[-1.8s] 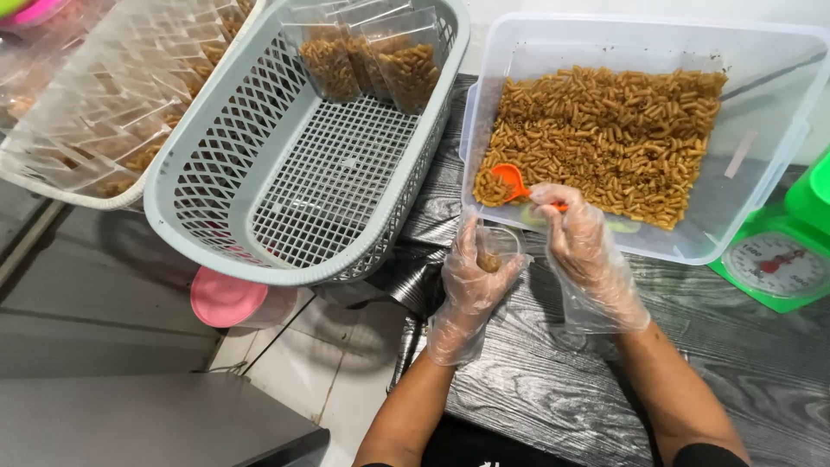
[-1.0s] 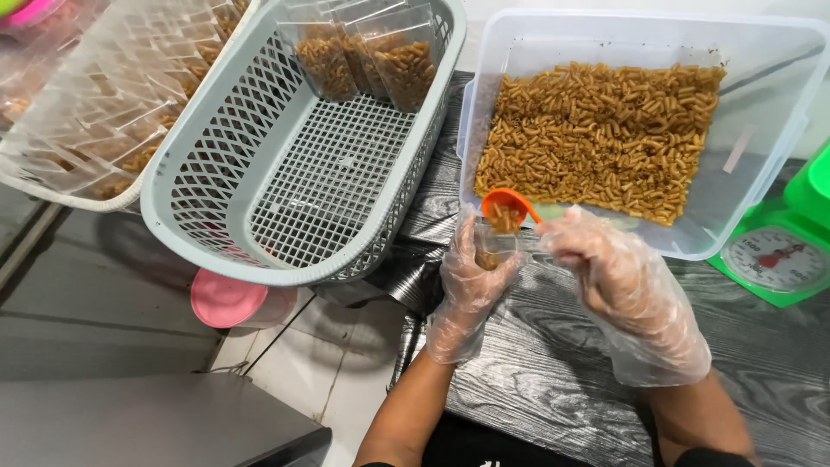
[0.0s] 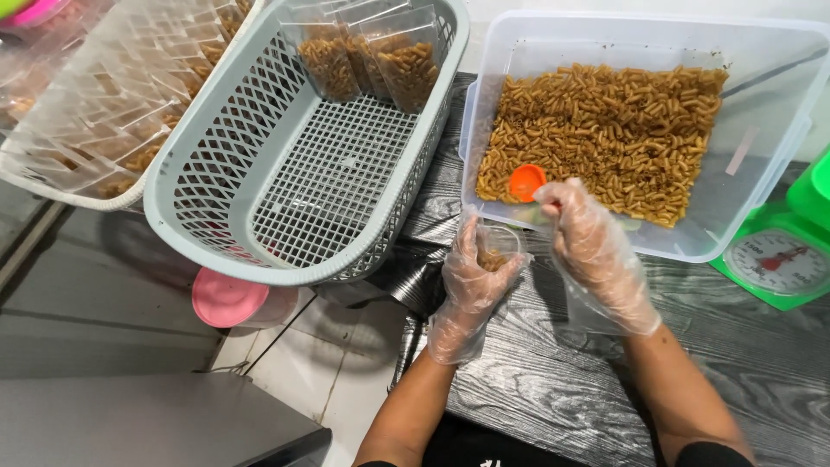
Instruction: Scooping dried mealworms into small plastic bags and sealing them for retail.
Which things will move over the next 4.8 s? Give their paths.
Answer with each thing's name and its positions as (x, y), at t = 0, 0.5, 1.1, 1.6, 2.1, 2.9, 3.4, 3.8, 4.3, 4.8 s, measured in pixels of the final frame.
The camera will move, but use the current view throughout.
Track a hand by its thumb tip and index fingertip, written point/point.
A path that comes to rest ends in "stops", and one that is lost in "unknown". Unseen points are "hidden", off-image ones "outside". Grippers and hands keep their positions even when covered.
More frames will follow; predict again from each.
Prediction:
orange plastic scoop: (530, 185) (509, 186) (533, 195) (525, 202) (557, 188) (512, 186) (534, 186) (513, 214) (578, 184) (525, 184)
right hand: (541, 214)/(541, 203) (548, 197)/(549, 191) (596, 228)/(583, 220) (589, 244)/(557, 238) (558, 228)/(568, 199) (564, 185)/(562, 184) (609, 215)/(598, 205) (581, 259)/(543, 244) (619, 192)/(599, 174) (551, 198)/(544, 186)

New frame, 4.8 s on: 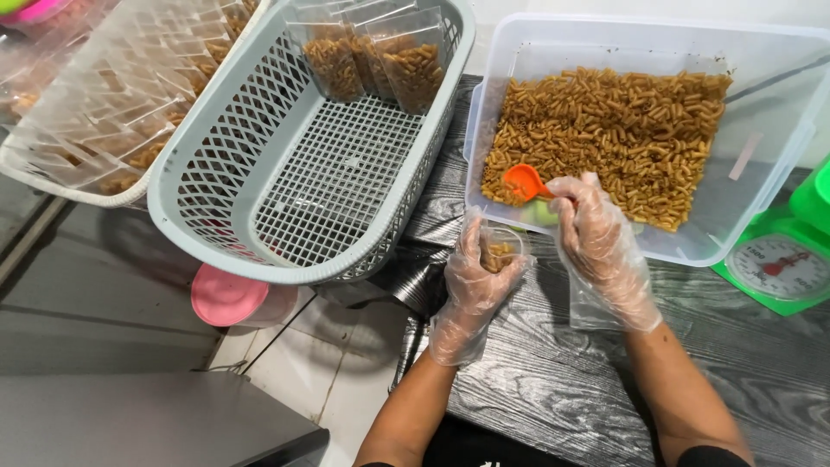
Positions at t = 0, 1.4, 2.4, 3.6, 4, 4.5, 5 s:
orange plastic scoop: (529, 185) (527, 211) (551, 188) (532, 199) (539, 202) (615, 200) (545, 185)
right hand: (555, 200)/(548, 188) (586, 244)/(570, 231) (568, 193)/(566, 185) (600, 231)/(582, 221) (585, 237)/(562, 224) (604, 228)/(625, 175) (565, 199)/(562, 192)

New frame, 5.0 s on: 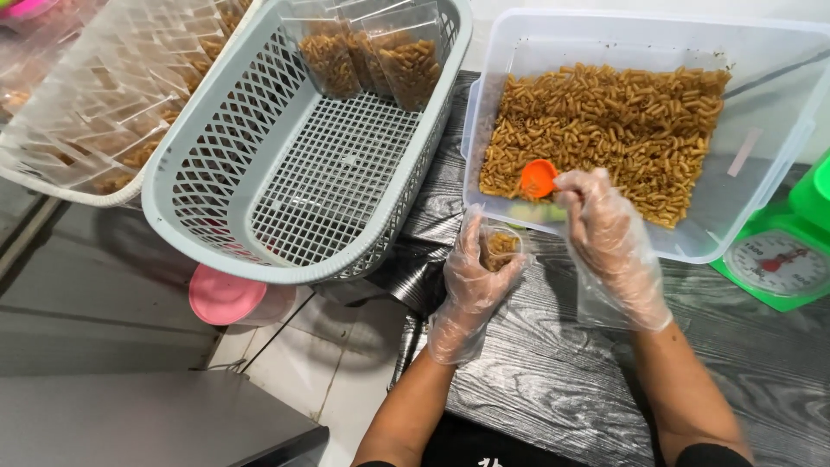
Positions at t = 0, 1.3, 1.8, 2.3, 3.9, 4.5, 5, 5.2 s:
orange plastic scoop: (543, 180) (519, 213) (595, 182) (604, 186) (533, 185) (522, 219) (577, 179) (591, 179)
small clear plastic bag of mealworms: (501, 248) (501, 247) (499, 245) (499, 245) (499, 245) (501, 249) (506, 255) (509, 266)
right hand: (564, 195)/(560, 188) (580, 241)/(575, 211) (632, 183)/(621, 168) (621, 176)/(617, 171) (582, 211)/(575, 209) (581, 275)/(551, 269) (642, 279)/(614, 256) (650, 258)/(623, 232)

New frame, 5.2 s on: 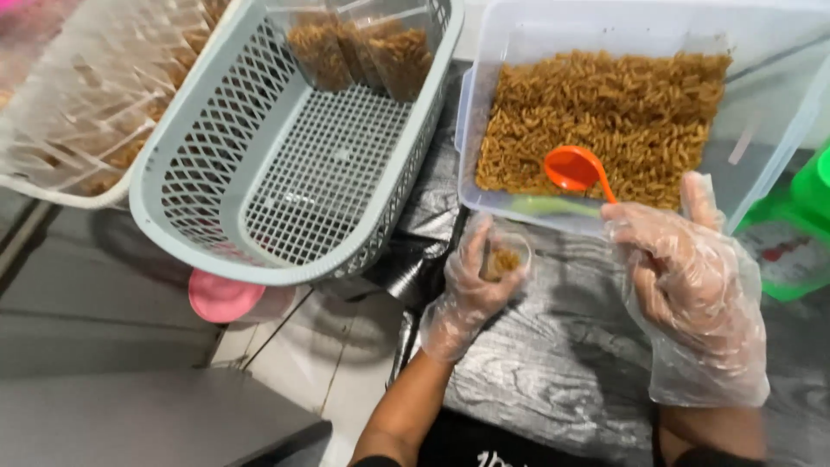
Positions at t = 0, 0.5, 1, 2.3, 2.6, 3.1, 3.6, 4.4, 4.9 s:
orange plastic scoop: (585, 170) (596, 178) (534, 170) (524, 196) (605, 168) (584, 159) (551, 168) (536, 196) (552, 185)
small clear plastic bag of mealworms: (504, 259) (494, 246) stops
left hand: (523, 263)/(481, 217) (522, 253)/(467, 203) stops
right hand: (646, 250)/(618, 224) (620, 194)/(615, 192) (553, 186)/(551, 179) (587, 259)/(561, 246) (639, 191)/(617, 177) (600, 179)/(581, 174) (567, 186)/(564, 177) (602, 240)/(581, 231) (607, 230)/(588, 214)

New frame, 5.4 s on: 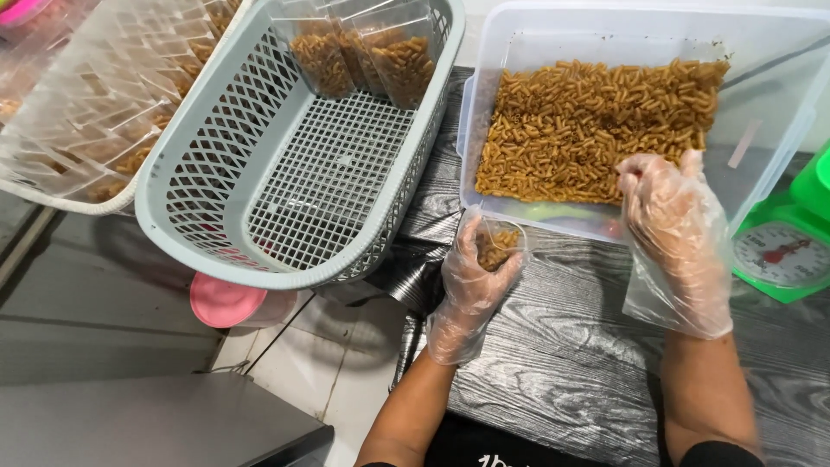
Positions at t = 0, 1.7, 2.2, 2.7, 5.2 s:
orange plastic scoop: hidden (526, 206) (614, 177) (565, 175) (577, 186)
right hand: (677, 157)/(661, 158) (610, 202)/(549, 237) (640, 189)/(628, 176) (579, 189)/(575, 177) (596, 223)/(583, 226)

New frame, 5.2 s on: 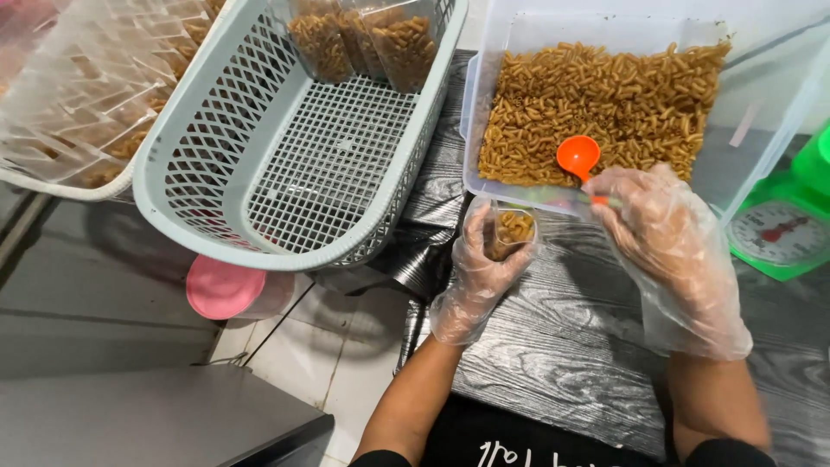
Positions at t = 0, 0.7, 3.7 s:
small clear plastic bag of mealworms: (511, 232) (556, 276) (789, 242)
left hand: (534, 249)/(486, 205) (569, 320)/(571, 237) (634, 296)/(637, 229)
right hand: (604, 200)/(590, 205) (581, 257)/(579, 263) outside

